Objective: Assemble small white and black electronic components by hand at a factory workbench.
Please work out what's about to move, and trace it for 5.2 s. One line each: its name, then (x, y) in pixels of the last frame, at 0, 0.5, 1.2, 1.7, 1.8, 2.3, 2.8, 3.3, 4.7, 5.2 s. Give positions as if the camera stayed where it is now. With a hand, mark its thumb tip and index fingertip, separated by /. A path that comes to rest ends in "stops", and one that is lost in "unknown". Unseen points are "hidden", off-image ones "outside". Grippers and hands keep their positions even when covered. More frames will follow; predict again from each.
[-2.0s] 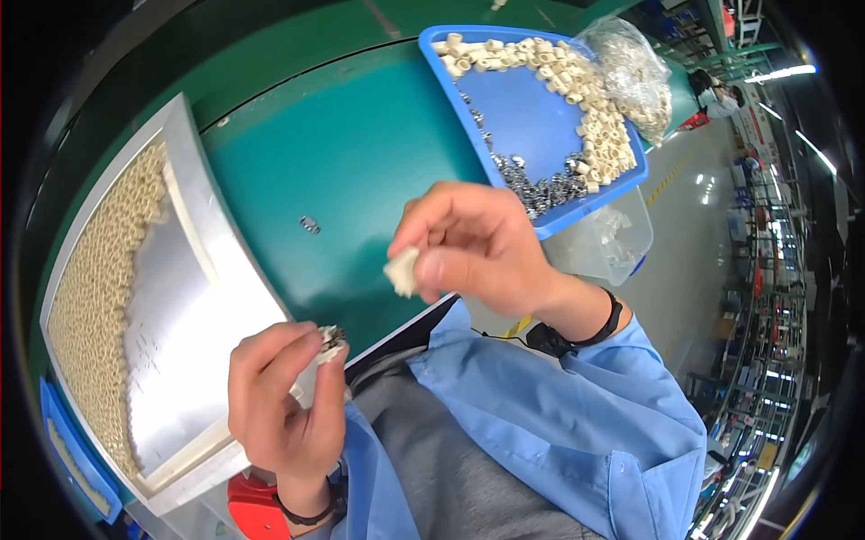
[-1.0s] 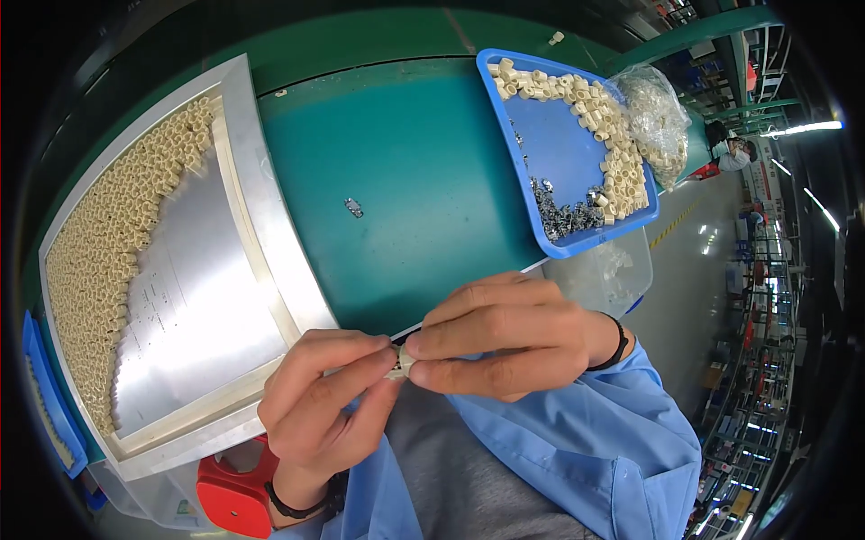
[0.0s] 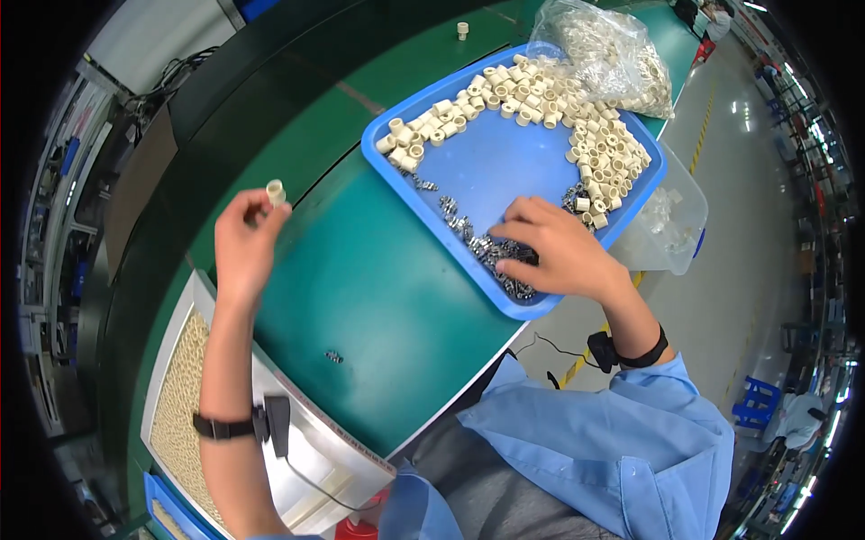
cream plastic sleeve: (274, 189) (311, 131) (322, 134) stops
cream socket base with metal contact: (278, 200) (313, 139) (326, 140) stops
cream socket base: hidden hidden hidden hidden hidden (272, 416) (345, 465) (362, 478) (326, 446) (345, 442)
small metal contact clip: hidden hidden hidden hidden hidden (444, 349) (362, 454) (356, 488) (326, 445) (345, 442)
left hand: (283, 212)/(276, 207) (321, 145)/(310, 142) (206, 392)/(198, 385) (221, 370)/(213, 370) (219, 375)/(212, 375) (270, 425)/(260, 419) (354, 463)/(330, 455) (362, 481)/(338, 471) (338, 447)/(324, 433) (348, 441)/(339, 427)
right hand: (506, 260)/(495, 231) (511, 264)/(496, 245) (525, 241)/(522, 236) (520, 243)/(515, 233) (515, 247)/(508, 235) (460, 346)/(447, 339) (372, 460)/(372, 448) (368, 502)/(367, 483) (459, 287)/(446, 266) (437, 142)/(427, 126)

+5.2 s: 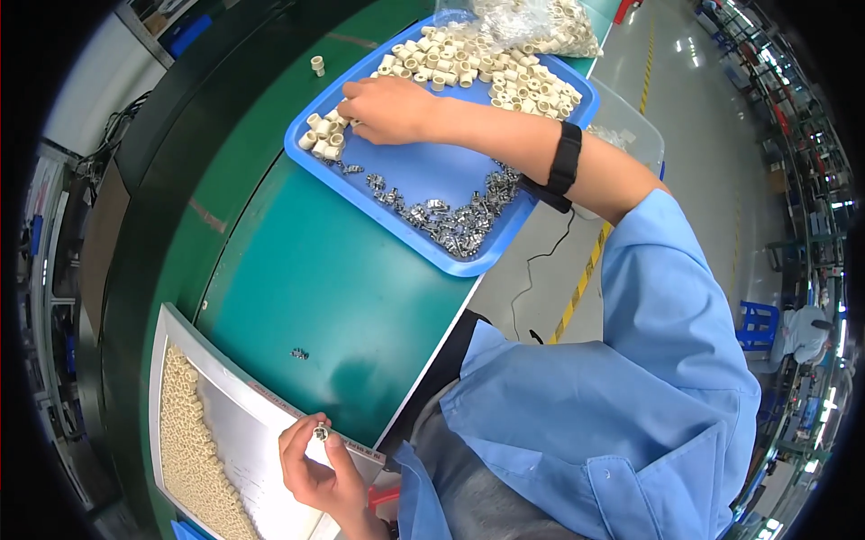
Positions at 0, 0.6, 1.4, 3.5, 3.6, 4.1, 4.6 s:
cream socket base: (322, 432) (323, 449) (326, 454) (356, 480) (330, 468) (239, 302) (262, 123)
cream plastic sleeve: hidden (325, 180) (316, 464) (348, 485) (315, 480) (232, 291) (259, 117)
left hand: (325, 430)/(313, 417) (339, 437)/(324, 425) (355, 436)/(327, 428) (381, 465)/(346, 465) (368, 452)/(337, 446) (256, 307)/(247, 300) (262, 137)/(257, 137)
right hand: (361, 126)/(349, 114) (340, 173)/(343, 174) (350, 436)/(322, 440) (377, 478)/(347, 481) (358, 462)/(329, 463) (412, 219)/(394, 190) (413, 215)/(411, 205)

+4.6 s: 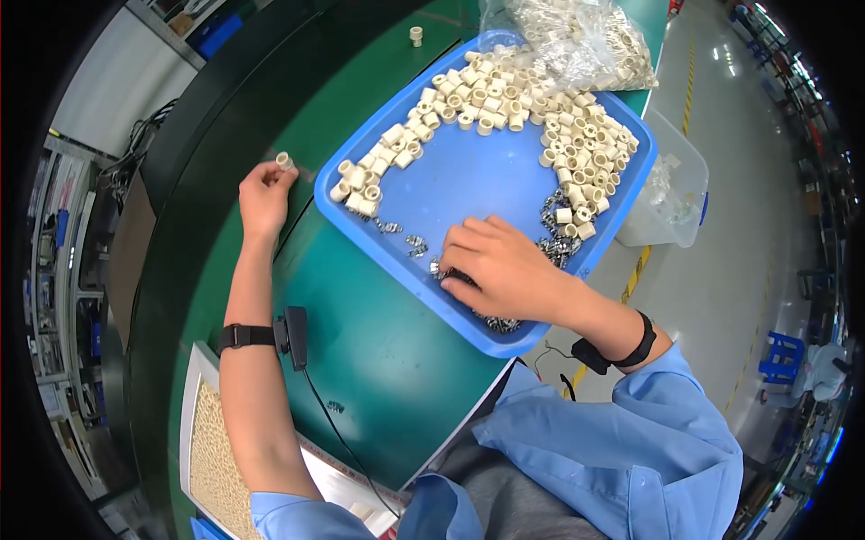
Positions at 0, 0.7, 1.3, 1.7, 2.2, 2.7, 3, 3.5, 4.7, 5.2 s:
cream socket base: (288, 166) (257, 237) stops
cream plastic sleeve: (284, 159) (250, 231) stops
cream socket base: hidden hidden hidden (230, 505) (364, 505) (360, 507) (360, 507) (365, 510) (368, 498) outside
small metal contact clip: hidden hidden hidden hidden (377, 492) (368, 508) (360, 518) (361, 517) (380, 481) (403, 514)
left hand: (291, 171)/(285, 170) (201, 438)/(195, 429) (233, 411)/(219, 403) (242, 462)/(228, 455) (385, 490)/(359, 485) (378, 492)/(354, 493) (376, 495)/(349, 498) (377, 495)/(353, 498) (385, 482)/(364, 479) (413, 511)/(397, 512)
right hand: (452, 281)/(451, 271) (457, 258)/(452, 247) (467, 260)/(473, 253) (430, 359)/(418, 346) (397, 494)/(365, 492) (386, 513)/(366, 509) (377, 518)/(357, 517) (374, 517)/(357, 514) (496, 110)/(495, 102) (441, 425)/(430, 418)

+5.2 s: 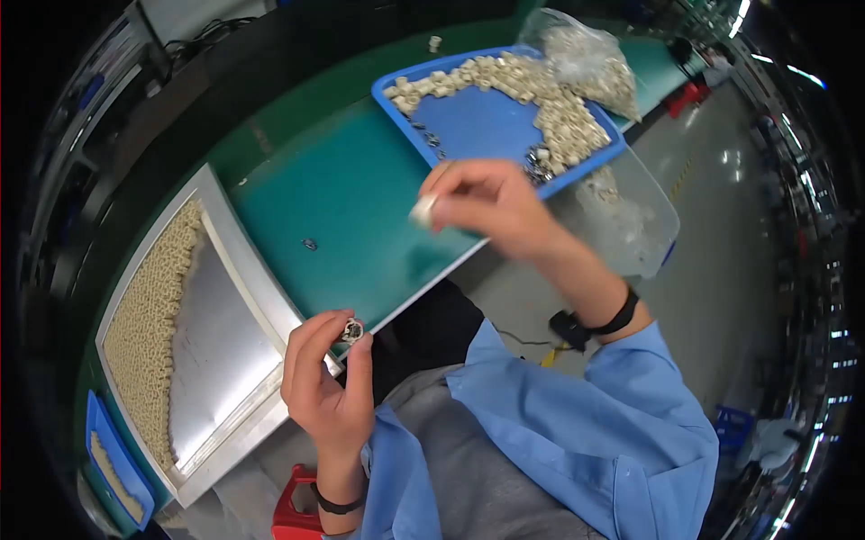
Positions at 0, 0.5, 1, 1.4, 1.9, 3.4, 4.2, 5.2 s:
cream socket base: (351, 331) (425, 421) (453, 405) (452, 316) (368, 80) (454, 69) stops
small metal contact clip: (351, 331) (420, 407) hidden hidden hidden hidden hidden hidden
cream plastic sleeve: (424, 211) (440, 399) (463, 395) (442, 319) (369, 71) (455, 63) stops
small metal contact clip: (309, 244) (309, 244) (309, 244) (309, 244) (309, 244) (319, 247) (338, 271) (352, 281)
left hand: (361, 338)/(349, 317) (417, 405)/(408, 397) (450, 397)/(447, 385) (436, 333)/(424, 310) (328, 106)/(322, 99) (308, 254)/(310, 243) (269, 312)/(260, 300) (191, 327)/(184, 331)
right hand: (440, 206)/(431, 202) (453, 405)/(459, 395) (473, 413)/(488, 400) (439, 341)/(442, 309) (497, 184)/(500, 153) (487, 176)/(476, 164) (349, 273)/(343, 265) (360, 277)/(354, 275)

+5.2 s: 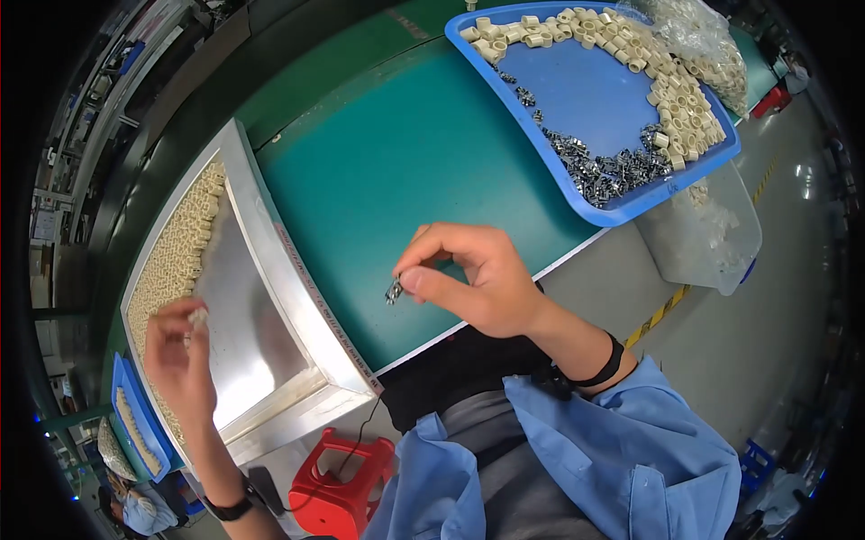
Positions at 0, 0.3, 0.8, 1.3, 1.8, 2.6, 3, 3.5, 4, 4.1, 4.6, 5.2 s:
small metal contact clip: (395, 290) (417, 348) (465, 384) (458, 380) (420, 348) (489, 346) (513, 312) hidden hidden hidden hidden hidden
cream socket base: (197, 319) (351, 387) (449, 374) (453, 377) (432, 347) (489, 347) (503, 314) (501, 344) (401, 182) (383, 154) (320, 59) (352, 53)
cream plastic sleeve: hidden hidden hidden hidden hidden (636, 88) (549, 285) (531, 338) (409, 161) (388, 133) (318, 47) (348, 45)
left hand: (201, 324)/(192, 328) (348, 392)/(330, 378) (441, 382)/(432, 350) (441, 408)/(452, 359) (411, 357)/(399, 312) (485, 353)/(488, 315) (505, 325)/(502, 275) (508, 359)/(510, 302) (479, 347)/(467, 305) (468, 352)/(454, 317) (328, 68)/(324, 67) (357, 60)/(342, 55)
right hand: (407, 285)/(399, 280) (424, 338)/(412, 327) (482, 386)/(483, 372) (479, 385)/(483, 372) (470, 345)/(473, 327) (644, 97)/(640, 90) (563, 299)/(545, 254) (542, 346)/(534, 325) (508, 341)/(485, 325) (498, 341)/(466, 320) (587, 154)/(579, 122) (589, 165)/(590, 155)

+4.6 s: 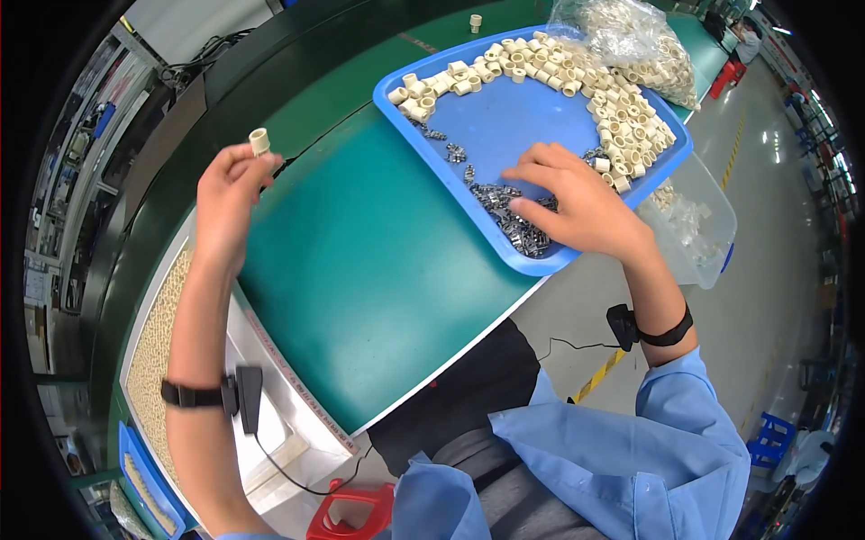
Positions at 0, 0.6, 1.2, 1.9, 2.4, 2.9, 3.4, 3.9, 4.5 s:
cream socket base: (262, 150) (301, 124) (342, 93) stops
cream plastic sleeve: (258, 138) (296, 116) (339, 84) stops
cream socket base: hidden hidden hidden hidden (190, 377) (445, 388) (414, 358) (450, 371) (478, 379)
small metal contact clip: hidden hidden hidden hidden (516, 204) (488, 262) (452, 334) (482, 371) (491, 388)
left hand: (272, 156)/(269, 152) (307, 130)/(293, 125) (176, 309)/(171, 297) (196, 283)/(188, 285) (192, 383)/(178, 370) (453, 397)/(444, 368) (432, 361)/(418, 336) (461, 376)/(455, 350) (485, 377)/(468, 361)
right hand: (524, 200)/(513, 168) (527, 211)/(527, 200) (534, 201)/(531, 187) (537, 191)/(534, 182) (530, 207)/(521, 191) (456, 341)/(438, 338) (454, 344)/(457, 334) (487, 381)/(482, 368) (504, 419)/(508, 410)

